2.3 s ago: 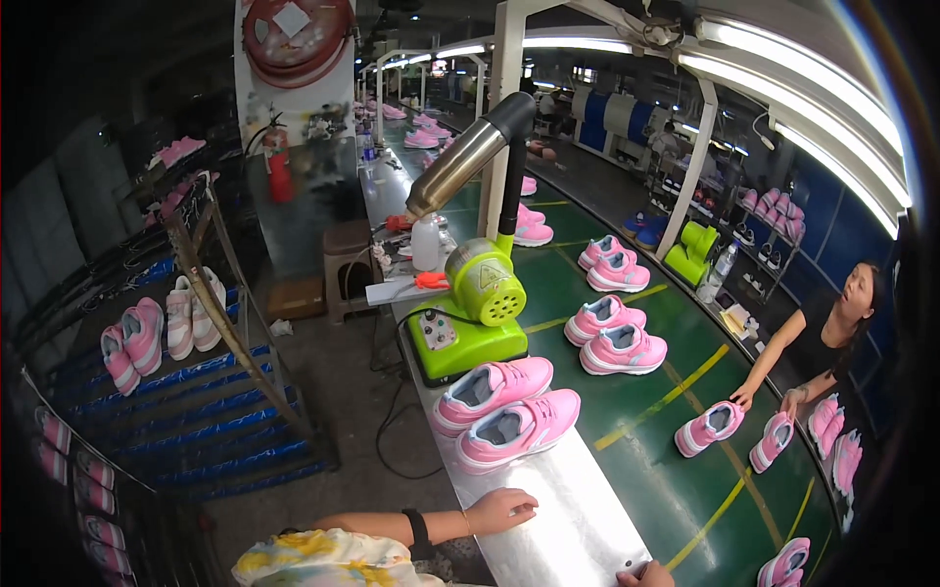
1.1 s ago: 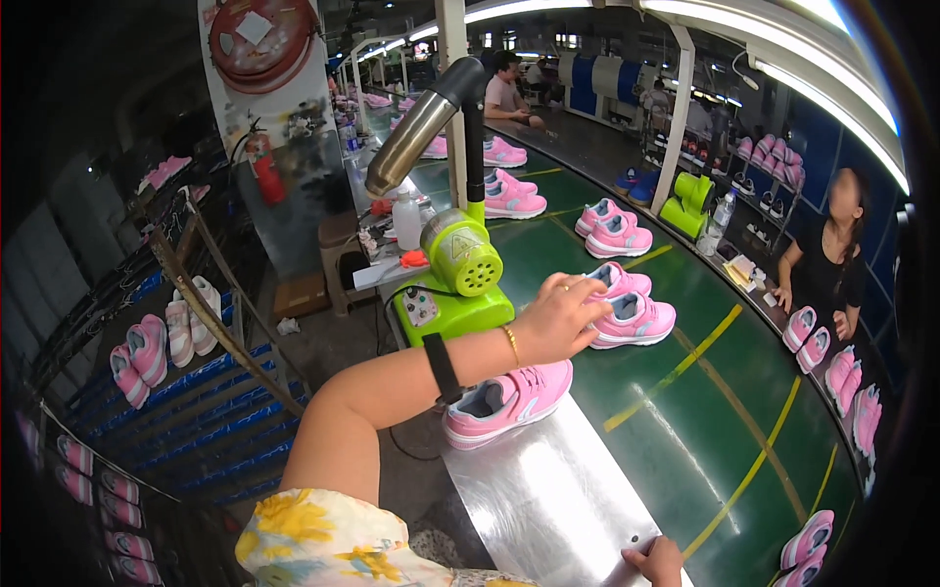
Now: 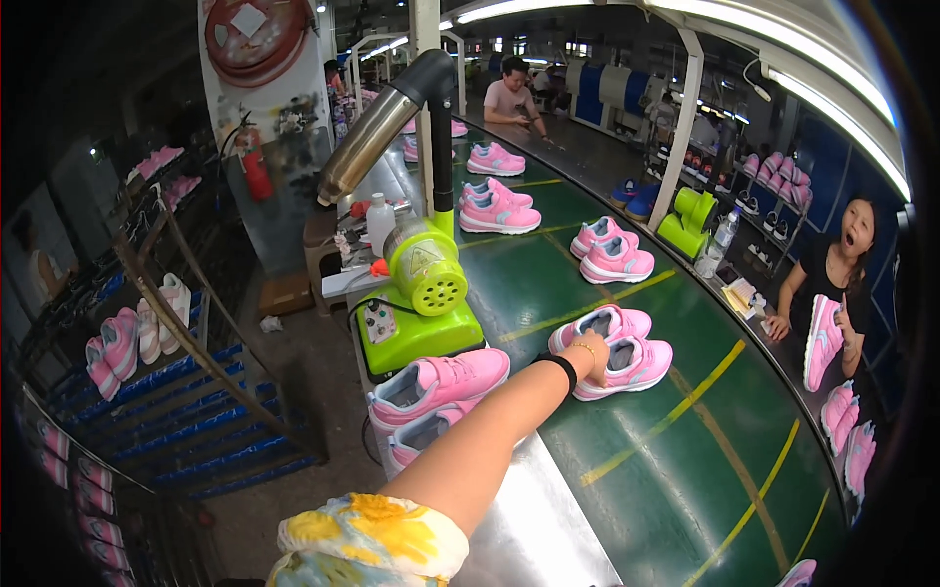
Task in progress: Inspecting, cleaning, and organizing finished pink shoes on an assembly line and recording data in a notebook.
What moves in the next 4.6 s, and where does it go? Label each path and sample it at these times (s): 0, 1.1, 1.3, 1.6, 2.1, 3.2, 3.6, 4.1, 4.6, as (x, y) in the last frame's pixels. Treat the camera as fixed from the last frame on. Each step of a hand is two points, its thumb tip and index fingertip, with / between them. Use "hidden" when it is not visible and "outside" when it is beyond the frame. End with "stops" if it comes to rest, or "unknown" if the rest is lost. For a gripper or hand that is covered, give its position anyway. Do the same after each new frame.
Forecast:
pink sneaker with blue chevrons: (605, 326) (547, 576) (550, 570) (543, 580) outside (567, 581) stops
pink sneaker with blue chevrons: (629, 367) outside outside outside outside outside outside outside outside
left hand: (601, 389)/(595, 360) outside/(553, 549) (512, 569)/(546, 543) (499, 583)/(535, 568) outside/(539, 582) outside/(546, 555) outside/(542, 555) outside/(535, 568) (488, 585)/(532, 575)

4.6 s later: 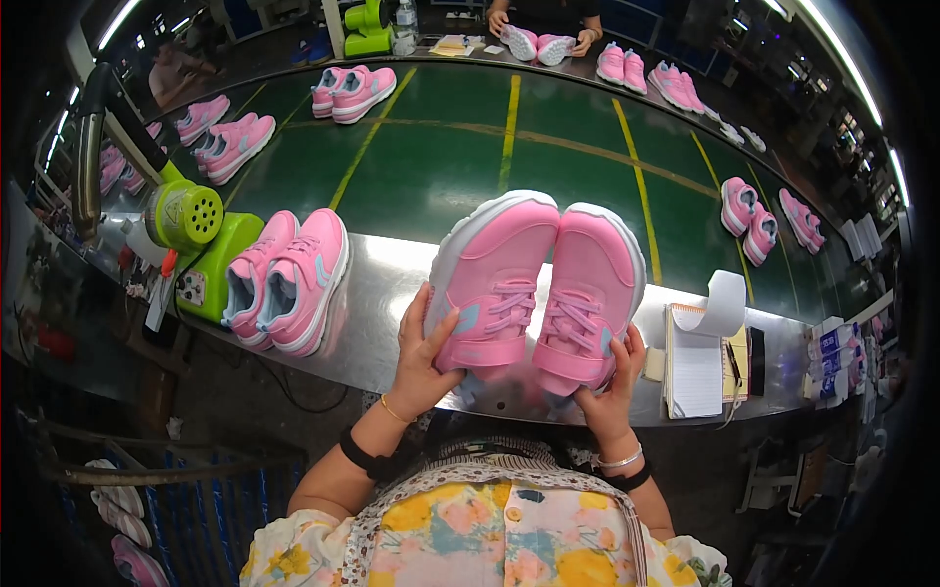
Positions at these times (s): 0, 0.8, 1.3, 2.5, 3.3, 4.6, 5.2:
pink sneaker with blue chevrons: (492, 288) (486, 326) (475, 330) (467, 417) (457, 450) (462, 449) (453, 450)
pink sneaker with blue chevrons: (589, 299) (567, 334) (570, 337) (559, 314) stops
small beige eraser block: (655, 364) (655, 364) (655, 364) (563, 399) (498, 433) (507, 435) (483, 448)
left hand: (460, 366)/(463, 313) (471, 340)/(448, 300) (457, 309)/(459, 302) (469, 382)/(492, 363) (495, 405)/(514, 398) (500, 400)/(512, 402) (502, 397)/(516, 397)
right hand: (579, 382)/(608, 337) (596, 353)/(617, 320) (606, 331)/(589, 321) (562, 413)/(561, 391) (522, 432)/(519, 423) (533, 441)/(528, 434) (527, 441)/(526, 432)

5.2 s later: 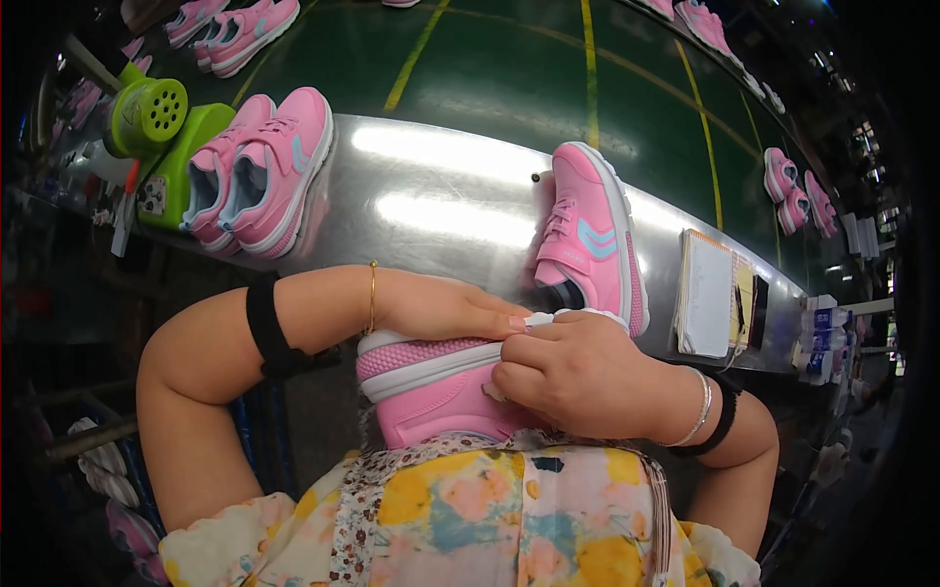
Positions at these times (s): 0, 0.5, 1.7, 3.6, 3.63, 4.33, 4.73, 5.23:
pink sneaker with blue chevrons: (455, 386) (476, 380) (456, 392) (466, 207) (466, 206) (482, 172) (518, 183) (509, 160)
pink sneaker with blue chevrons: (592, 235) (592, 235) (592, 235) (592, 235) (592, 235) (622, 215) (614, 206) (637, 205)
small beige eraser block: (493, 390) (557, 368) (506, 379) (649, 292) (649, 292) (649, 292) (649, 292) hidden
left hand: (523, 330)/(531, 323) (522, 327)/(525, 322) (525, 336)/(531, 325) (448, 181)/(445, 175) (448, 180)/(446, 175) (442, 154)/(495, 150) (491, 163)/(531, 162) (463, 151)/(496, 147)
right hand: (548, 389)/(549, 379) (572, 373)/(572, 363) (560, 386)/(556, 377) (656, 263)/(656, 244) (655, 257)/(648, 242) (640, 222)/(602, 209) (625, 212)/(598, 197) (655, 228)/(624, 204)

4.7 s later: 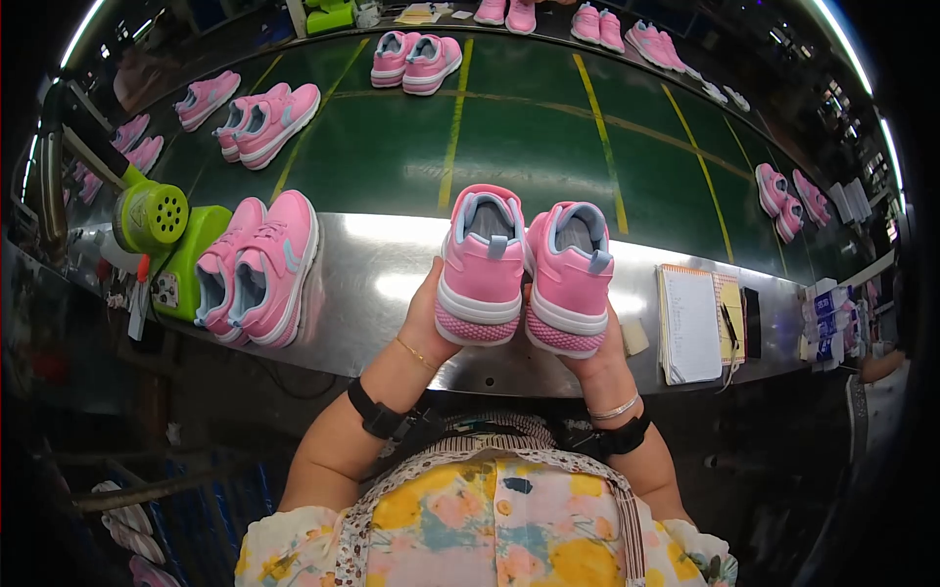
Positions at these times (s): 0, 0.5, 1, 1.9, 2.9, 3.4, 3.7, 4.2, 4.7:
pink sneaker with blue chevrons: (482, 264) (470, 244) (416, 231) stops
pink sneaker with blue chevrons: (567, 276) (591, 270) (633, 271) stops
left hand: (454, 250)/(492, 242) (426, 244)/(459, 233) (417, 263)/(416, 239) (422, 266)/(422, 240) (421, 268)/(421, 238) (409, 265)/(414, 238) (404, 266)/(411, 237) unknown
right hand: (592, 271)/(563, 262) (624, 280)/(590, 263) (647, 303)/(638, 283) (644, 301)/(633, 280) (645, 309)/(638, 284) (651, 310)/(643, 282) stops

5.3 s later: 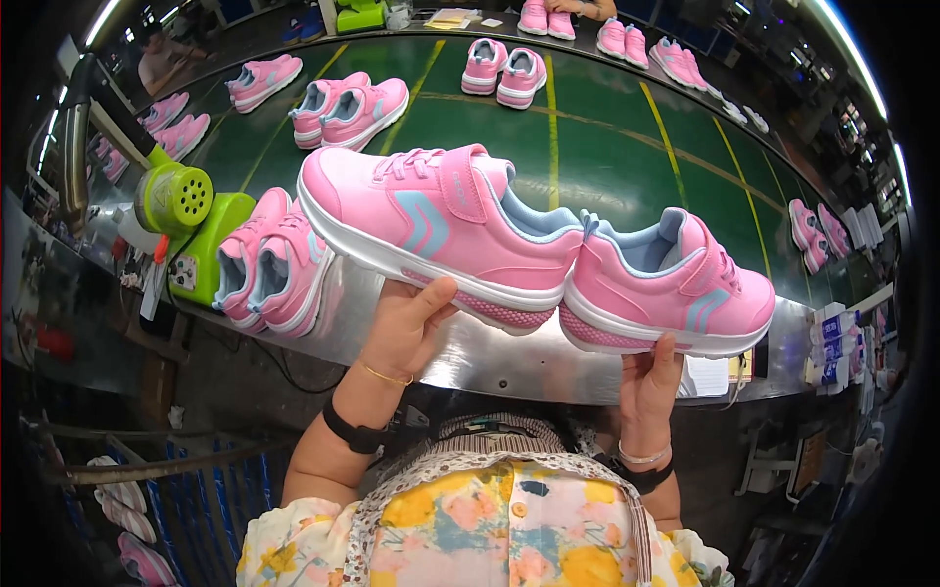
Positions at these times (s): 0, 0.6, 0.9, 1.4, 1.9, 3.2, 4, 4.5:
pink sneaker with blue chevrons: (444, 235) (437, 230) (435, 232) (481, 256) (493, 260) (481, 271) (486, 277) (486, 265)
pink sneaker with blue chevrons: (665, 288) (665, 288) (665, 289) (612, 280) (584, 275) (543, 284) (549, 285) (548, 273)
left hand: (446, 281)/(440, 245) (437, 283)/(432, 250) (443, 286)/(435, 252) (428, 261)/(470, 246) (446, 261)/(504, 262) (467, 291)/(459, 260) (471, 307)/(458, 270) (499, 345)/(483, 316)
right hand: (672, 337)/(669, 304) (659, 336)/(663, 301) (661, 338)/(664, 302) (661, 309)/(623, 279) (618, 299)/(573, 278) (553, 314)/(571, 287) (559, 313)/(574, 286) (554, 344)/(563, 316)

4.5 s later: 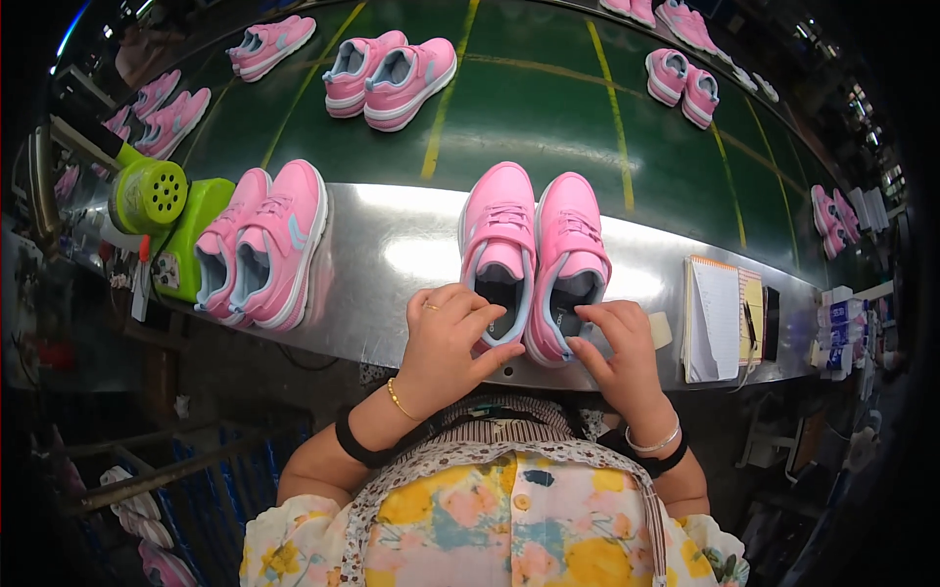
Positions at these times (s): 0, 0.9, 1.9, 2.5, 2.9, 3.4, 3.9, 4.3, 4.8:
pink sneaker with blue chevrons: (498, 252) (500, 249) (501, 259) (498, 262) (498, 261) (521, 248) (522, 247) (520, 246) (530, 262)
pink sneaker with blue chevrons: (570, 261) (571, 254) (570, 257) (570, 260) (570, 267) (591, 258) (590, 259) (587, 257) (617, 275)
left hand: (514, 346)/(495, 312) (528, 342)/(525, 309) (505, 271)/(515, 258) (500, 273)/(503, 232) (497, 368)/(494, 302) (513, 343)/(515, 292) (495, 341)/(501, 265) (499, 280)/(481, 247) (506, 365)/(477, 280)
right hand: (575, 343)/(587, 311) (538, 352)/(546, 313) (537, 359)/(554, 314) (544, 370)/(558, 315) (563, 371)/(585, 313) (578, 342)/(594, 317) (614, 307)/(594, 302) (616, 291)/(616, 269) (584, 376)/(623, 312)

